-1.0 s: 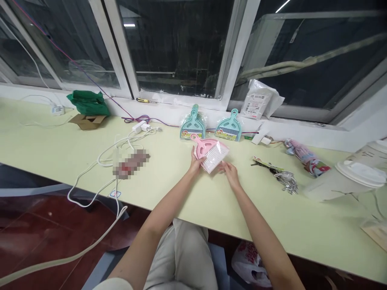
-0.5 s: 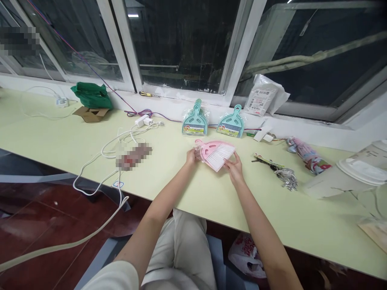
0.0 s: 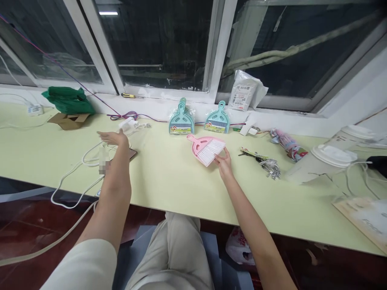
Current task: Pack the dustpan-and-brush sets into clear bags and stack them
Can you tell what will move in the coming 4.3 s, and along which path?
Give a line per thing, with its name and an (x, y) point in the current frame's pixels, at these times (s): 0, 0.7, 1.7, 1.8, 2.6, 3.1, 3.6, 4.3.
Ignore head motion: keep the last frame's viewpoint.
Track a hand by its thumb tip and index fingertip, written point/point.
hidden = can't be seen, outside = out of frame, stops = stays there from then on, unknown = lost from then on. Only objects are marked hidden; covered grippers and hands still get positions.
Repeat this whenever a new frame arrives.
pink dustpan: (204, 148) (211, 153) (189, 147) (186, 149) (179, 158) (208, 165) (206, 161) (198, 156)
pink brush with white bristles: (207, 150) (207, 161) (210, 155) (215, 158) (223, 168) (210, 164) (208, 159) (200, 157)
clear plastic bag: (108, 149) (114, 144) stops
left hand: (120, 129)/(111, 129) (203, 153)/(203, 148) (183, 142)/(186, 136) (178, 142)/(180, 140) (168, 148)/(167, 152) (195, 158)/(197, 156) (192, 156)/(198, 155) (195, 151)/(194, 143)
right hand: (214, 155)/(223, 148) (209, 156)/(211, 151) (213, 145)/(215, 148) (216, 148)/(218, 151) (218, 161)/(223, 159) (202, 157)/(202, 156) (201, 155)/(202, 158) (198, 148)/(198, 148)

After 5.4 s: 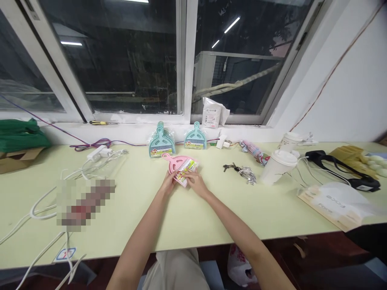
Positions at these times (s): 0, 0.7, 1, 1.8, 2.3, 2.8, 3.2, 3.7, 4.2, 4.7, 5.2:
pink dustpan: (179, 167) (182, 168) (184, 168) (189, 175) (188, 175) (190, 168) (187, 172) (189, 171) (189, 168) (192, 165) (181, 168)
pink brush with white bristles: (180, 167) (184, 168) (185, 168) (190, 175) (188, 174) (191, 167) (187, 172) (190, 170) (190, 168) (192, 165) (181, 167)
colorful label card: (186, 171) (189, 171) (189, 173) (196, 177) (194, 177) (197, 171) (193, 175) (195, 174) (194, 175) (197, 172) (183, 175)
clear plastic bag: (88, 177) (88, 177) (95, 176) (153, 174) (159, 168) (172, 163) (174, 165) (175, 169) (182, 169) (190, 168) (183, 172)
left hand: (179, 169)/(178, 164) (176, 171)/(174, 165) (124, 173)/(120, 164) (165, 179)/(165, 170) (162, 173)/(164, 172) (181, 169)/(176, 162) (175, 167)/(173, 163) (173, 168)/(171, 161) unknown
right hand: (187, 178)/(180, 177) (190, 174)/(192, 171) (191, 174)/(193, 171) (198, 176)/(199, 172) (196, 178)/(198, 174) (198, 175)/(199, 171) (196, 176)/(196, 173) (198, 175)/(199, 171) (196, 176)/(198, 171) (198, 174)/(200, 169) (202, 179)/(201, 167)

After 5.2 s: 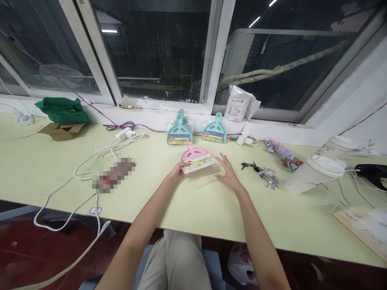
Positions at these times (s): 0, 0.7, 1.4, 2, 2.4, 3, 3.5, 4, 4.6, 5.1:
pink dustpan: (196, 158) (201, 164) (192, 147) (178, 133) stops
pink brush with white bristles: (196, 157) (200, 162) (193, 146) (178, 132) stops
colorful label card: (197, 165) (203, 173) (192, 156) (178, 141) stops
clear plastic bag: (197, 162) (201, 169) (192, 151) (178, 136) stops
light blue dustpan: (215, 130) (215, 130) (215, 130) (215, 130) (215, 130) (213, 131) (219, 144) (197, 163) stops
light blue brush with blue bristles: (215, 129) (215, 129) (215, 129) (215, 129) (215, 129) (213, 131) (219, 144) (197, 161) stops
colorful label card: (213, 138) (213, 138) (213, 138) (213, 138) (213, 138) (210, 139) (216, 153) (199, 171) (197, 171) (196, 170)
clear plastic bag: (215, 132) (215, 132) (215, 132) (215, 132) (215, 132) (212, 134) (218, 147) (198, 166) stops
teal dustpan-and-brush set: hidden hidden hidden hidden hidden hidden hidden (218, 143) (214, 138) (212, 129)
left hand: (191, 165)/(194, 161) (198, 174)/(201, 166) (181, 156)/(180, 153) (172, 140)/(164, 133) (171, 140)/(163, 133) (179, 150)/(180, 143) (193, 156)/(190, 149) (187, 160)/(187, 158) (188, 161)/(189, 156) (187, 159)/(188, 154)
right hand: (216, 172)/(216, 160) (216, 168)/(216, 164) (202, 157)/(205, 155) (186, 140)/(191, 131) (195, 135)/(202, 129) (223, 138)/(224, 137) (233, 153)/(233, 153) (218, 156)/(214, 158) (218, 143)/(222, 139) (217, 135)/(224, 131)

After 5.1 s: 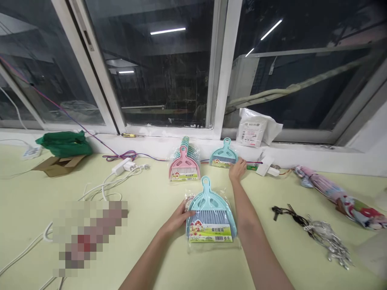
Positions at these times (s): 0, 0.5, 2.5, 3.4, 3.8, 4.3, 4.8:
light blue dustpan: (210, 214) (210, 215) (227, 202) (234, 225) (232, 222) (196, 208) (195, 211)
light blue brush with blue bristles: (209, 212) (209, 213) (226, 200) (232, 238) (235, 236) (249, 238) (249, 235)
colorful label card: (210, 232) (210, 234) (238, 216) (292, 227) stops
clear plastic bag: (210, 219) (209, 221) (113, 204) stops
left hand: (196, 211)/(197, 199) (196, 215)/(195, 214) (197, 189)/(197, 186) (228, 234)/(225, 212) (223, 223)/(228, 208) (179, 206)/(181, 201) (177, 206)/(173, 207)
right hand: (232, 163)/(239, 158) (231, 174)/(232, 167) (237, 222)/(242, 213) (232, 225)/(232, 222) (243, 225)/(242, 226) (246, 219)/(246, 222) (239, 224)/(243, 221)

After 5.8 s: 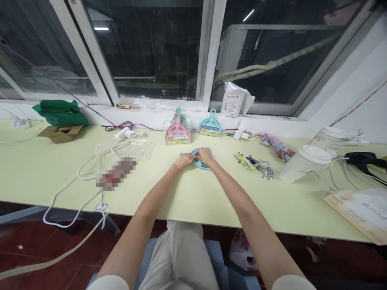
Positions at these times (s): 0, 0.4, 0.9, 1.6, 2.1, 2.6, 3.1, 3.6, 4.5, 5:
light blue dustpan: (201, 160) (200, 160) (195, 154) (181, 150) (189, 151) (192, 150) (193, 152) (193, 152) (198, 153) (189, 156)
light blue brush with blue bristles: (201, 160) (198, 162) (196, 156) (182, 152) (190, 153) (192, 150) (194, 151) (193, 151) (197, 152) (189, 156)
colorful label card: (244, 161) (244, 161) (242, 160) (218, 159) (204, 150) (196, 157) (197, 158) (196, 157) (200, 157) (195, 160)
clear plastic bag: (125, 153) (125, 153) (125, 153) (125, 153) (125, 153) (125, 153) (125, 153) (125, 153) (141, 150) (158, 158)
left hand: (192, 160)/(193, 162) (187, 154)/(187, 148) (188, 153)/(189, 150) (174, 151)/(175, 148) (185, 150)/(188, 149) (190, 159)/(188, 151) (191, 157)/(188, 150) (190, 160)/(186, 151) (163, 149)/(159, 143) (164, 162)/(163, 161)
right hand: (195, 157)/(195, 156) (196, 153)/(197, 152) (225, 157)/(227, 154) (212, 160)/(211, 156) (201, 153)/(201, 147) (196, 160)/(191, 151) (198, 161)/(195, 149) (203, 155)/(216, 152) (201, 159)/(205, 156) (197, 162)/(199, 158)

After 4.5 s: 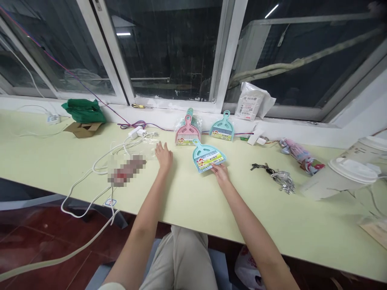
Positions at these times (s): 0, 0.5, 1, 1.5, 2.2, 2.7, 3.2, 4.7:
light blue dustpan: (207, 156) (198, 159) (197, 164) (203, 161) (207, 152) (211, 150) (212, 150) (205, 160)
light blue brush with blue bristles: (207, 155) (198, 159) (197, 164) (203, 160) (208, 151) (211, 150) (212, 149) (205, 159)
colorful label card: (210, 161) (204, 164) (203, 168) (207, 165) (212, 157) (215, 156) (216, 155) (205, 168)
clear plastic bag: (151, 150) (166, 158) (173, 153) (187, 146) (200, 148) (209, 151) (214, 153) (206, 164)
left hand: (172, 150)/(169, 144) (172, 163)/(171, 162) (173, 159)/(175, 159) (192, 154)/(195, 154) (198, 155)/(200, 153) (208, 161)/(209, 157) (215, 170)/(218, 164) (200, 166)/(200, 162)
right hand: (211, 164)/(215, 161) (206, 166)/(208, 162) (206, 169)/(207, 164) (209, 165)/(211, 160) (212, 160)/(216, 157) (215, 159)/(219, 156) (217, 158)/(221, 156) (215, 166)/(217, 157)

